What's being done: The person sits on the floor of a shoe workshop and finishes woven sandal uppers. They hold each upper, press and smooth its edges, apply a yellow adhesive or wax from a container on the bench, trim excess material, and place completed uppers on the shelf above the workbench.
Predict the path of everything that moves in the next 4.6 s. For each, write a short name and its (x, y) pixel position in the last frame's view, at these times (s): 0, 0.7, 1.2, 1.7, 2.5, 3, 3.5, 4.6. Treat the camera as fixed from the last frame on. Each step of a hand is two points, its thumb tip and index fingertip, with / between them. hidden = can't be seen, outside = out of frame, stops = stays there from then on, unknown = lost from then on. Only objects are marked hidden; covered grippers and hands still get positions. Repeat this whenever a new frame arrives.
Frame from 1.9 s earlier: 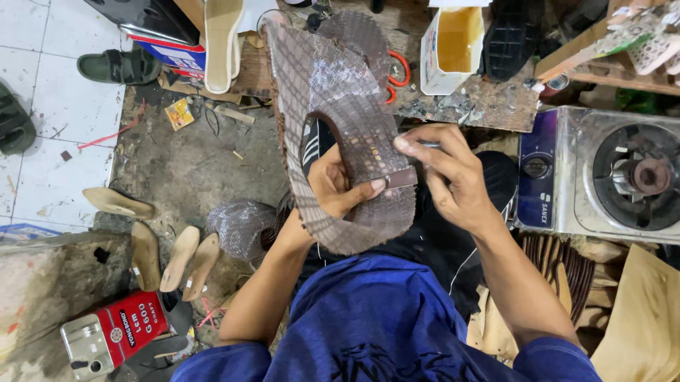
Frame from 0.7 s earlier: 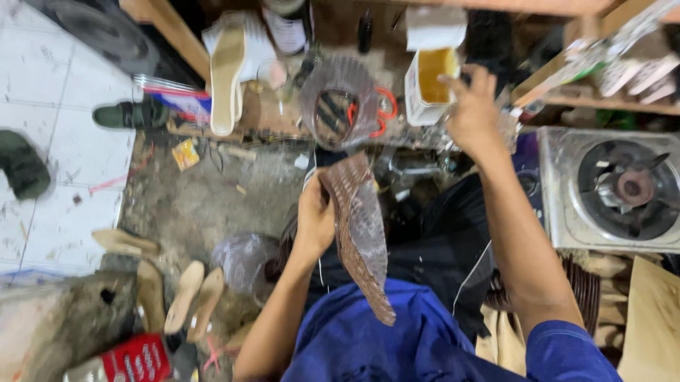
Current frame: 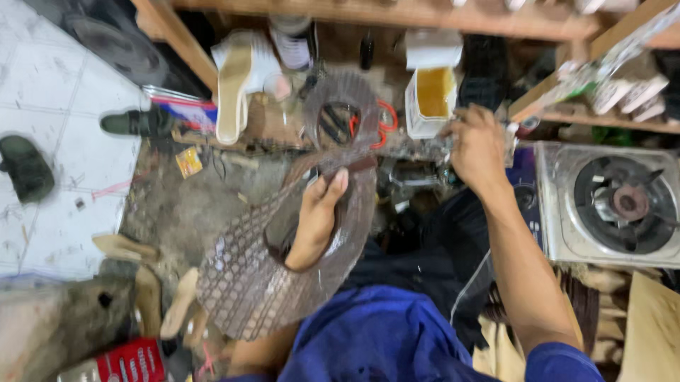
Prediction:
brown woven mesh shoe upper: (287, 249) (346, 240) (345, 241) (348, 205) (339, 212) (343, 219) (324, 212) (298, 240)
left hand: (345, 176)/(357, 165) (352, 186)/(349, 164) (351, 188)/(340, 163) (357, 196)/(364, 183) (355, 213)/(359, 194) (365, 209)/(362, 177) (347, 199)/(344, 174) (332, 228)/(320, 190)
right hand: (460, 143)/(440, 124) (405, 203)/(382, 192) (400, 205)/(377, 195) (380, 205)/(402, 144) (460, 147)/(438, 136) (405, 197)/(375, 170) (403, 211)/(373, 196) (453, 123)/(431, 97)

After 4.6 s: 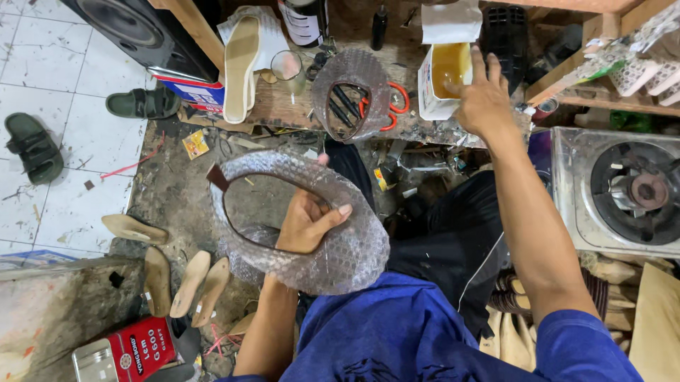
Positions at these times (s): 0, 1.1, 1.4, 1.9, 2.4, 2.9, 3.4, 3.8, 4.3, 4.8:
brown woven mesh shoe upper: (306, 223) (322, 208) (317, 220) (312, 220) (309, 223) (314, 230) (325, 224) (314, 225) (312, 222) (325, 233)
left hand: (341, 211)/(329, 172) (360, 182)/(366, 174) (348, 175)/(350, 164) (363, 195)/(377, 181) (350, 186)/(363, 175) (337, 195)/(347, 191) (359, 194)/(371, 174) (350, 189)/(361, 166) (339, 184)/(350, 166) (354, 193)/(362, 182)
right hand: (469, 104)/(447, 76) (422, 190)/(397, 177) (414, 195)/(404, 169) (423, 179)/(393, 172) (424, 182)/(393, 171) (468, 110)/(450, 68) (442, 169)/(412, 151) (428, 177)/(396, 162) (420, 182)/(389, 172) (451, 136)/(417, 102)

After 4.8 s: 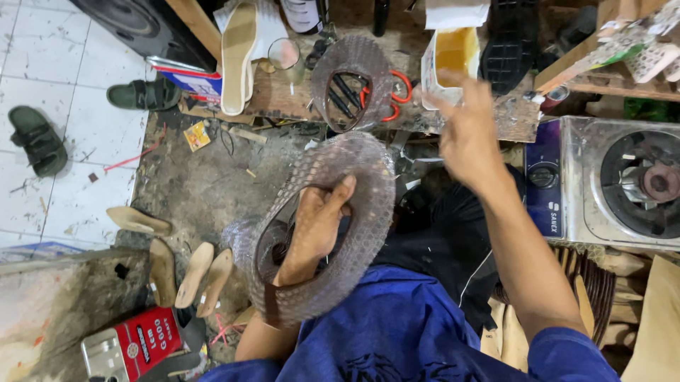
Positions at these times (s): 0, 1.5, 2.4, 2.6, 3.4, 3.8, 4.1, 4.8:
brown woven mesh shoe upper: (324, 226) (338, 211) (312, 199) (322, 188) (337, 176) (332, 170) (308, 166) (347, 158)
left hand: (354, 185)/(363, 174) (363, 175)/(362, 192) (352, 195)/(353, 181) (363, 187)/(362, 175) (365, 167)/(355, 174) (355, 159)/(344, 167) (360, 183)/(348, 142) (377, 179)/(374, 151)
right hand: (455, 126)/(418, 90) (415, 184)/(394, 176) (474, 92)/(456, 67) (467, 128)/(441, 117) (409, 199)/(387, 182) (411, 197)/(382, 202) (480, 114)/(463, 74) (414, 185)/(401, 158)

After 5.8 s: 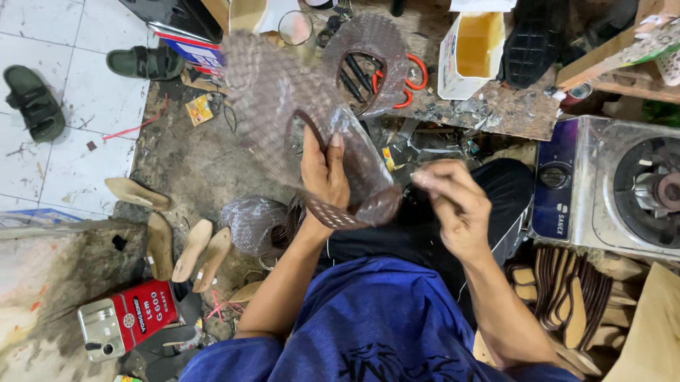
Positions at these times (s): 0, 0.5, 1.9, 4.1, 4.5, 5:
brown woven mesh shoe upper: (310, 133) (364, 167) (410, 196) hidden hidden hidden
left hand: (338, 140)/(327, 117) (343, 144)/(328, 113) (390, 133)/(404, 147) unknown
right hand: (430, 189)/(412, 171) (433, 199)/(404, 192) (448, 220)/(560, 179) (451, 164)/(479, 122) (465, 172)/(503, 137) (454, 185)/(479, 159)

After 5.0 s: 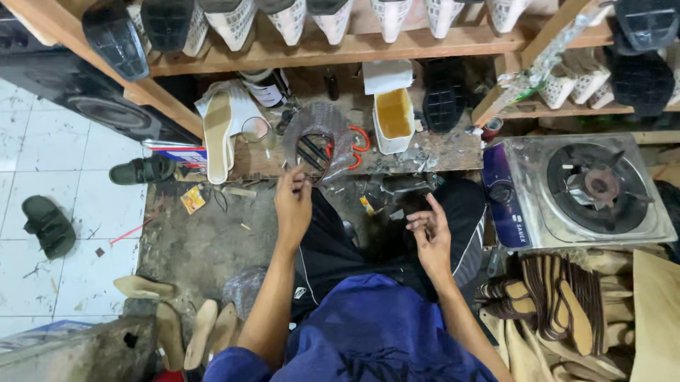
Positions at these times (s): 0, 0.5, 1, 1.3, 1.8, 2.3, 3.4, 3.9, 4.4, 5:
brown woven mesh shoe upper: (318, 143) (315, 157) (366, 230) (367, 215) (366, 231) (373, 218) (269, 243) (289, 181) (274, 189) (314, 217)
left hand: (309, 181)/(303, 166) (306, 181)/(302, 170) (319, 230)/(328, 210) (313, 217)/(334, 204) (299, 234)/(338, 197) (318, 209)/(317, 184) (323, 232)/(327, 225) (329, 215)/(334, 201) (327, 203)/(334, 184) (320, 195)/(319, 181)
right hand: (415, 222)/(429, 196) (422, 225)/(435, 198) (412, 199)/(464, 160) (414, 212)/(442, 180) (419, 209)/(462, 171) (441, 204)/(491, 165) (416, 146)/(398, 121) (422, 165)/(399, 154) (379, 206)/(352, 191) (378, 211)/(351, 202)

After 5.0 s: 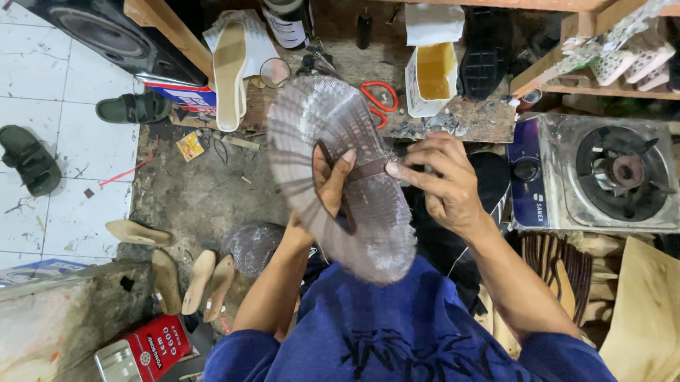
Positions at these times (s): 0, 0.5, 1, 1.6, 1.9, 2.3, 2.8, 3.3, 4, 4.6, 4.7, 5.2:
brown woven mesh shoe upper: (340, 178) (337, 196) (345, 234) (345, 217) (362, 218) (353, 209) (351, 191) (336, 194) (320, 180) (339, 188) (344, 187) (339, 182)
left hand: (351, 155)/(349, 140) (343, 153)/(343, 140) (348, 159)/(339, 133) (347, 143)/(351, 121) (370, 144)/(367, 118) (345, 134)/(336, 106) (375, 164)/(382, 150) (364, 164)/(375, 155) (347, 158)/(346, 136) (361, 175)/(370, 167) (366, 174)/(375, 165) (362, 165)/(372, 153)
right hand: (419, 178)/(393, 166) (421, 176)/(386, 166) (457, 115)/(432, 93) (440, 140)/(419, 124) (417, 164)/(390, 141) (414, 176)/(390, 161) (401, 170)/(416, 115) (420, 164)/(395, 144) (438, 145)/(411, 134) (453, 110)/(439, 104) (441, 128)/(428, 122) (463, 160)/(400, 153)

